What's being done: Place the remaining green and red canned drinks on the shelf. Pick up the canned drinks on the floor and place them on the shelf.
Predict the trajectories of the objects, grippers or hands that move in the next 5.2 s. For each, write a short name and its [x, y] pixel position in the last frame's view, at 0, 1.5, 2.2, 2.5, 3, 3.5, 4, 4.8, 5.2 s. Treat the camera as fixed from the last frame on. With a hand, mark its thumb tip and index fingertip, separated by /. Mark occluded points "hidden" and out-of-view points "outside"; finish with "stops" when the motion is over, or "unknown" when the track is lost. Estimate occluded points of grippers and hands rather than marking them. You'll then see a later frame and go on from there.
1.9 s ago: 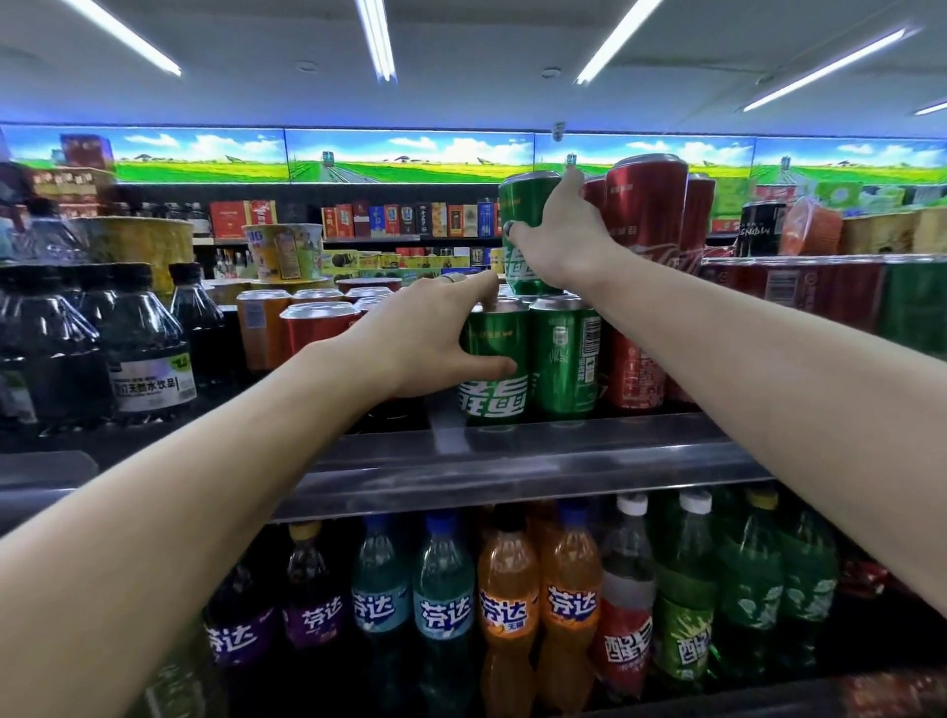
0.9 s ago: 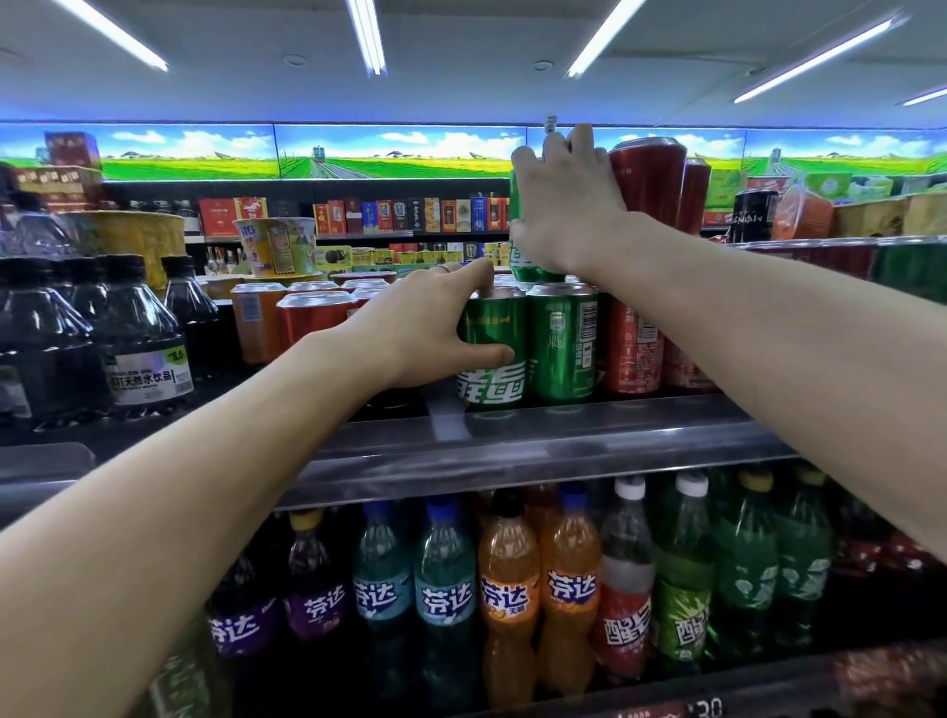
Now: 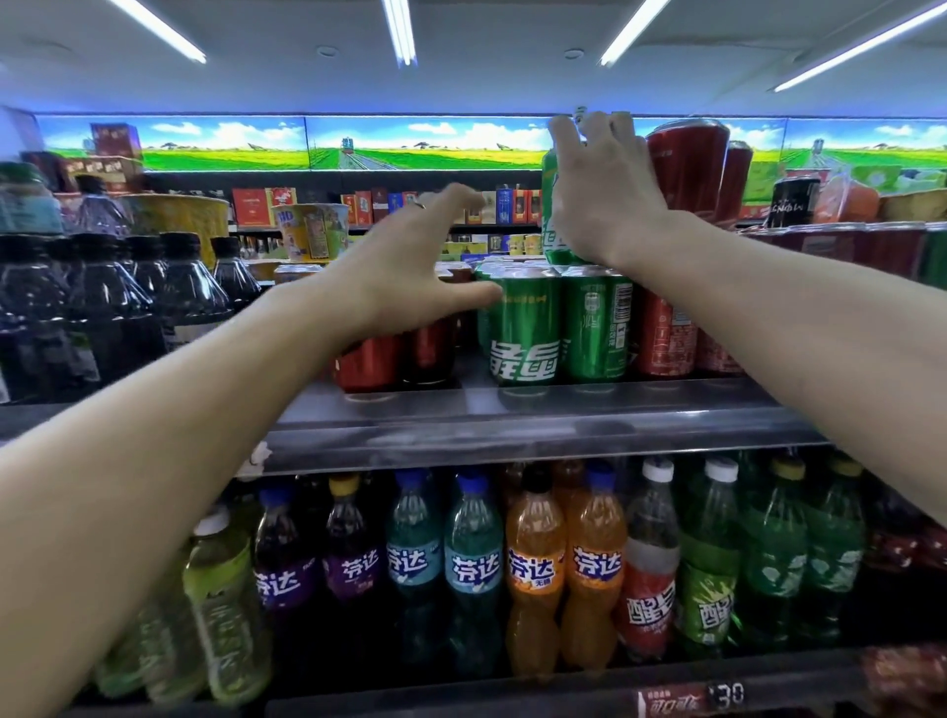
red cola can: [370, 355] [394, 311] [389, 316] [347, 335] hidden hidden hidden hidden hidden
red cola can: [432, 340] [440, 299] [435, 300] hidden hidden hidden hidden hidden hidden
left hand: [500, 296]/[484, 206] [399, 315]/[372, 321] [382, 323]/[363, 320] [312, 351]/[304, 325] outside outside outside outside outside
right hand: [575, 180]/[565, 123] [415, 352]/[427, 347] [410, 351]/[421, 342] [389, 317]/[381, 301] [332, 686]/[321, 666] outside outside outside outside

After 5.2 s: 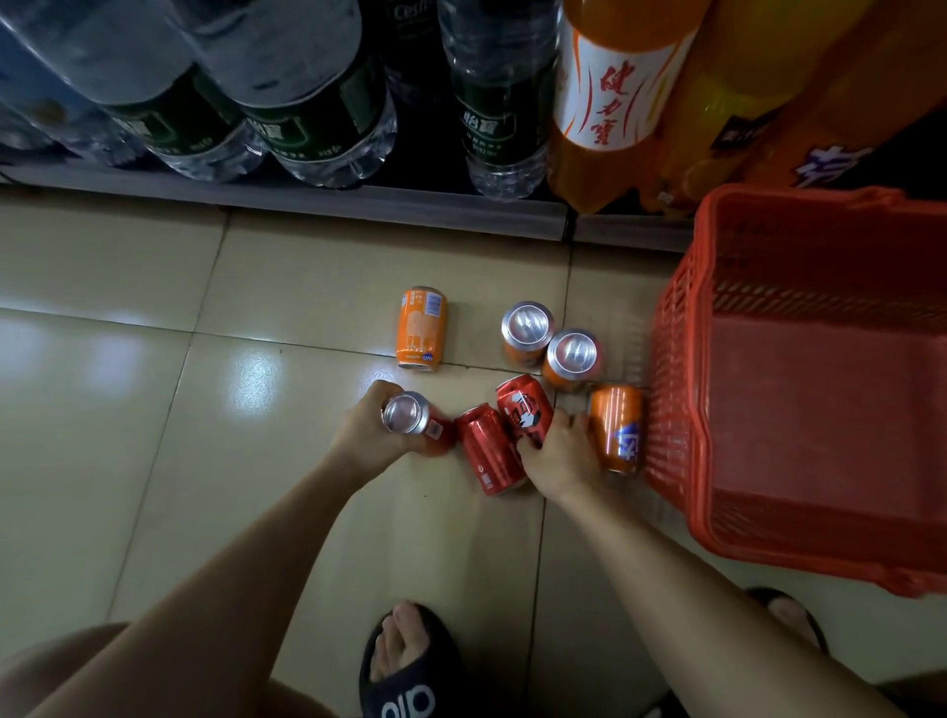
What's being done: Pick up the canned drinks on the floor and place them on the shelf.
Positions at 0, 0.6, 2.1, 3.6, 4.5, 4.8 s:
red cola can with black lettering: [419, 422] [434, 452] [436, 473] hidden hidden hidden
left hand: [447, 449]/[414, 417] [453, 466]/[433, 438] [444, 509]/[427, 451] unknown

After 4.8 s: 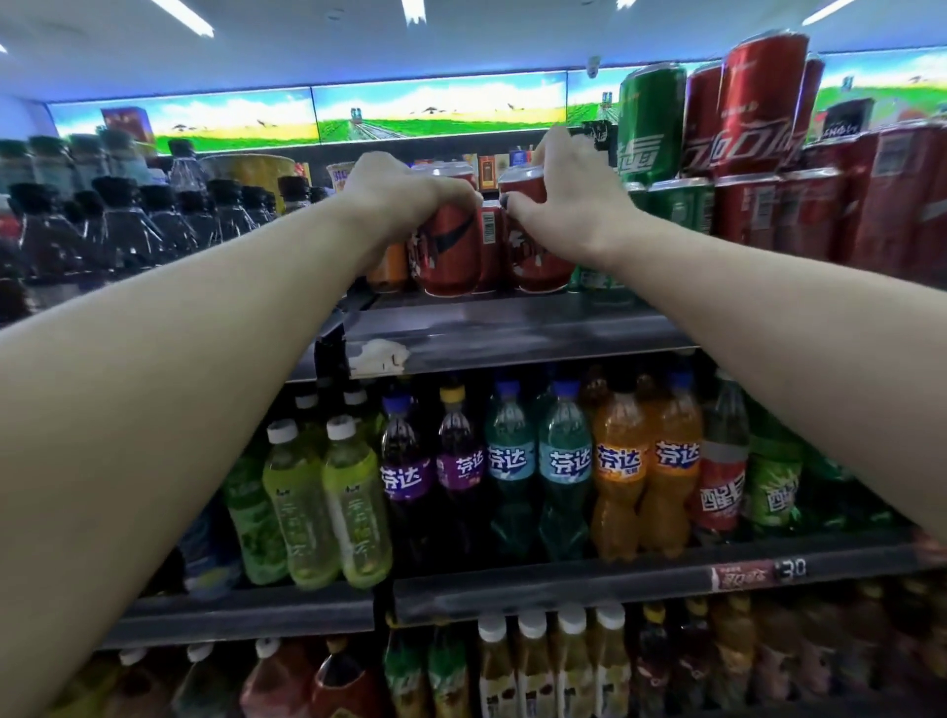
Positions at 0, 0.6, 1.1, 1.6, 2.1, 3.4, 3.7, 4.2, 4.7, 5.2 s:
red cola can with black lettering: [445, 229] [460, 249] [477, 247] [480, 245] [479, 301] hidden hidden hidden hidden hidden
red cola can with black lettering: [534, 229] [530, 246] [535, 235] [534, 236] [526, 299] hidden hidden hidden hidden hidden
left hand: [493, 197]/[445, 212] [499, 226]/[453, 232] [488, 267]/[465, 252] [490, 262]/[464, 257] [407, 438]/[394, 416] outside outside outside outside outside
right hand: [506, 193]/[540, 160] [522, 220]/[533, 176] [536, 270]/[533, 267] [531, 278]/[528, 271] [454, 424]/[448, 401] outside outside outside outside outside

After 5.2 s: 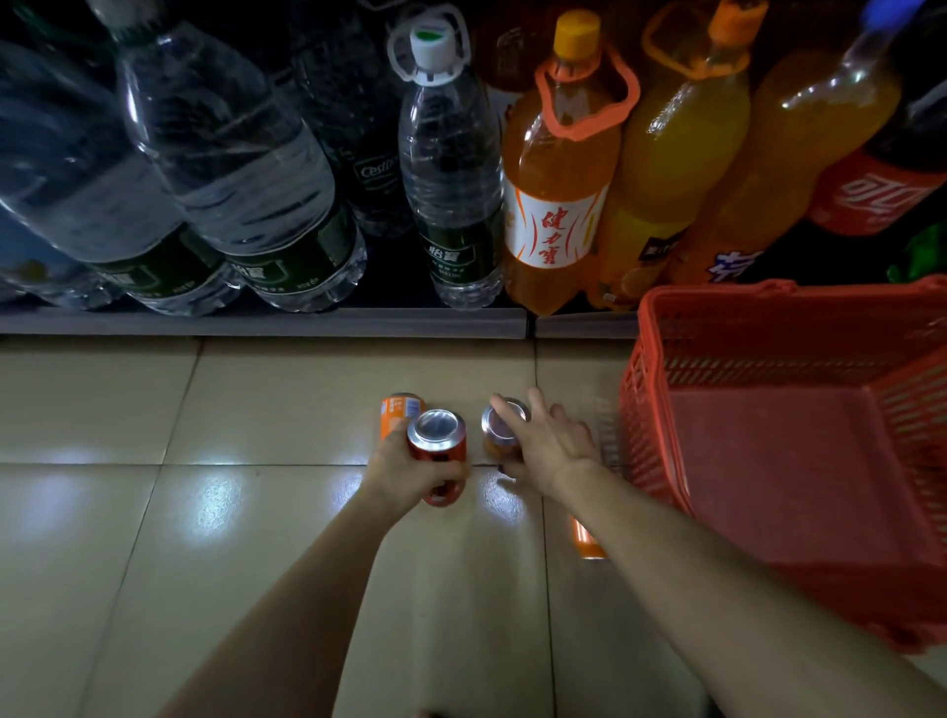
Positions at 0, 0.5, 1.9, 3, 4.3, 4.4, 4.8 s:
red cola can with black lettering: [438, 454] [441, 429] [437, 428] hidden hidden hidden hidden
left hand: [468, 475]/[444, 434] [470, 444]/[443, 409] [465, 440]/[433, 407] unknown
right hand: [502, 462]/[494, 392] [507, 436]/[497, 387] [494, 465]/[490, 410] unknown

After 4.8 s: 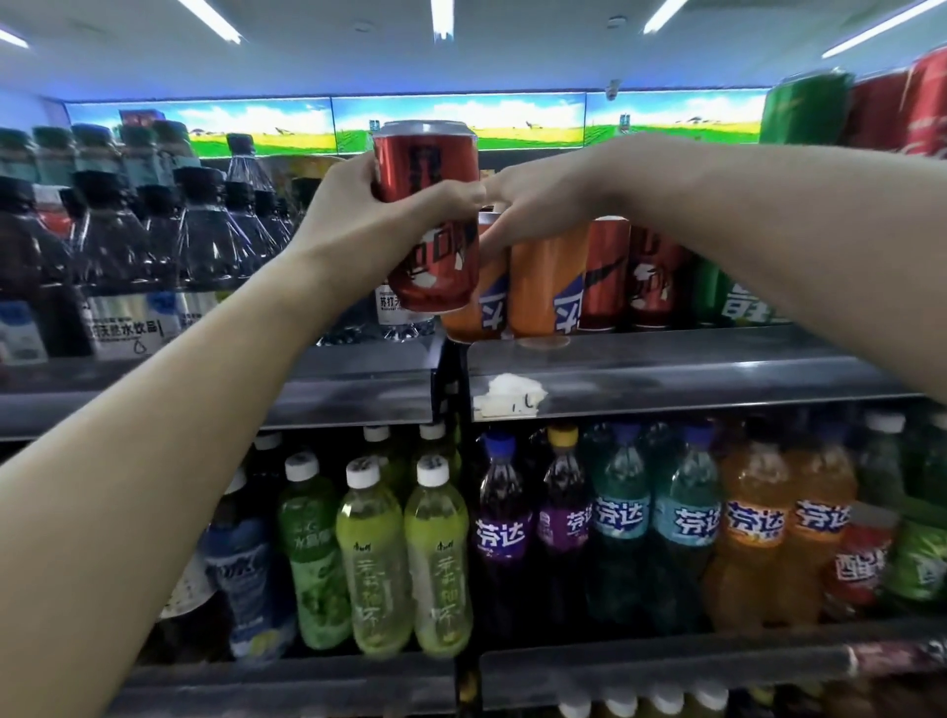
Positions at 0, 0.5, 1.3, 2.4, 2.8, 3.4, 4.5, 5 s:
red cola can with black lettering: [429, 216] [449, 211] [671, 221] [677, 270] [685, 265] [696, 258] stops
orange Fanta can: [479, 284] [479, 297] [490, 248] [479, 239] [494, 256] [481, 269] [474, 252] [466, 251]
orange Fanta can: [547, 271] [548, 275] [574, 310] [555, 270] [557, 271] [544, 263] [537, 254] [528, 255]
left hand: [478, 188]/[460, 194] [497, 184]/[481, 197] [756, 190]/[661, 179] [575, 313]/[486, 205] [553, 313]/[471, 201] [488, 282]/[445, 240] [509, 308]/[493, 251] [501, 312]/[485, 254]
right hand: [463, 262]/[448, 238] [479, 252]/[504, 230] [671, 148]/[669, 122] [666, 270]/[671, 213] [652, 260]/[629, 230] [536, 298]/[525, 301] [514, 297]/[517, 298] [516, 309]/[518, 317]

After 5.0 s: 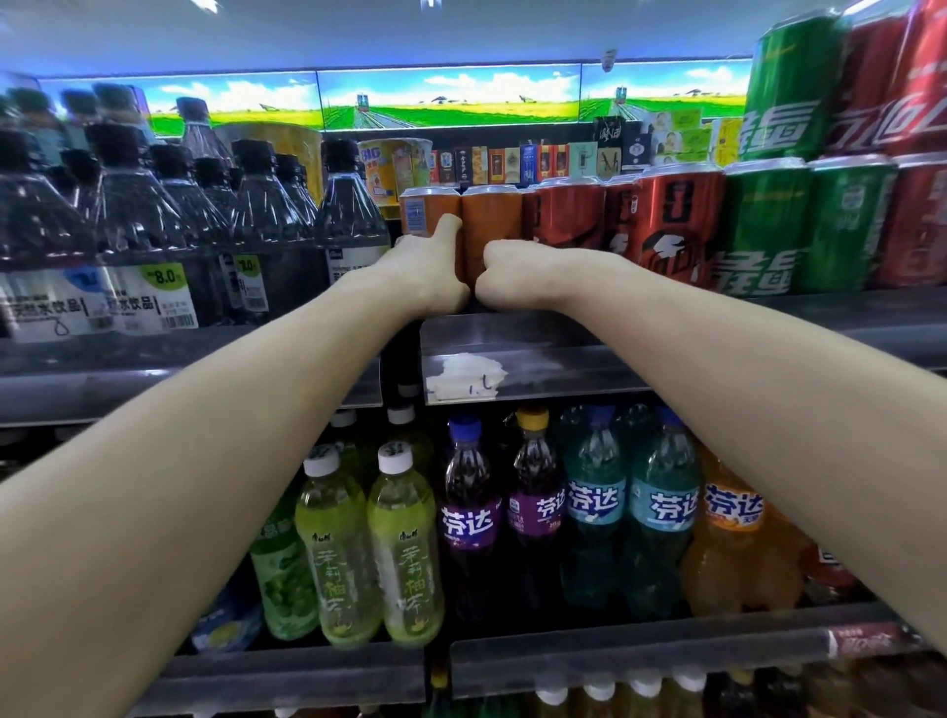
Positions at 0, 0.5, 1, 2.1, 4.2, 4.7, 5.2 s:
left hand: [470, 289]/[454, 227] [462, 286]/[445, 244] [569, 223]/[578, 190] outside unknown
right hand: [483, 285]/[485, 293] [473, 289]/[487, 301] [648, 196]/[598, 196] outside outside outside outside

